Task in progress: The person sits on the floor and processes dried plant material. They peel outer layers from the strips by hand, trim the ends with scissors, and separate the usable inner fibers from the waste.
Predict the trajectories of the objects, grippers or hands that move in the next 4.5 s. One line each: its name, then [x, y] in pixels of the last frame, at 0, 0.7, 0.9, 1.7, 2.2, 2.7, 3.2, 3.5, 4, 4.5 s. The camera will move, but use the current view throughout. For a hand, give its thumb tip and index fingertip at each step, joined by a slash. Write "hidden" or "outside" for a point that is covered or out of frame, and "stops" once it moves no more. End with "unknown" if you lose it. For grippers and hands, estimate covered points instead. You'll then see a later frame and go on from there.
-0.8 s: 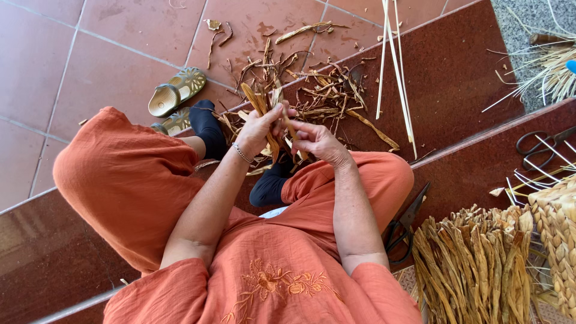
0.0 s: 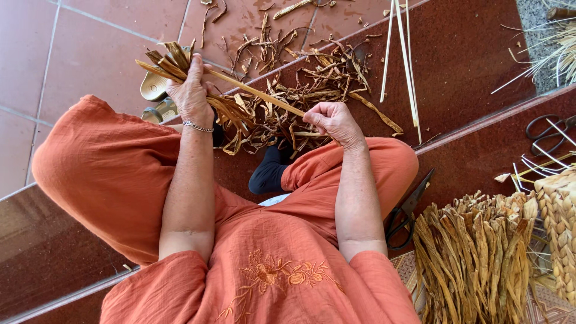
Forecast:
bundle of dried plant strips: [200, 88] [199, 89] [211, 99] [222, 108] [218, 100] [225, 91] [243, 89] [274, 99] [275, 104] [171, 89]
flat tan dried strip: [256, 93] [269, 85] [329, 68] [486, 152] stops
wavy golden dried strip: [376, 112] [376, 112] [376, 112] [376, 112] [373, 108] [375, 111] [476, 113] [382, 118] [296, 96] [272, 121]
left hand: [196, 55]/[195, 58] [202, 61]/[200, 65] [224, 75]/[222, 80] [231, 82]/[228, 82] [229, 75]/[230, 75] [237, 73]/[238, 73] [260, 74]/[263, 74] [293, 90]/[300, 89] [290, 90]/[296, 89] [188, 74]/[202, 82]
right hand: [306, 117]/[306, 119] [334, 98]/[337, 100] [401, 74]/[401, 76] [508, 187]/[521, 184] [389, 126]/[386, 123] [387, 136]/[387, 126] [530, 162]/[516, 135] [379, 119]/[380, 122] [299, 94]/[304, 91] [379, 80]/[378, 81]

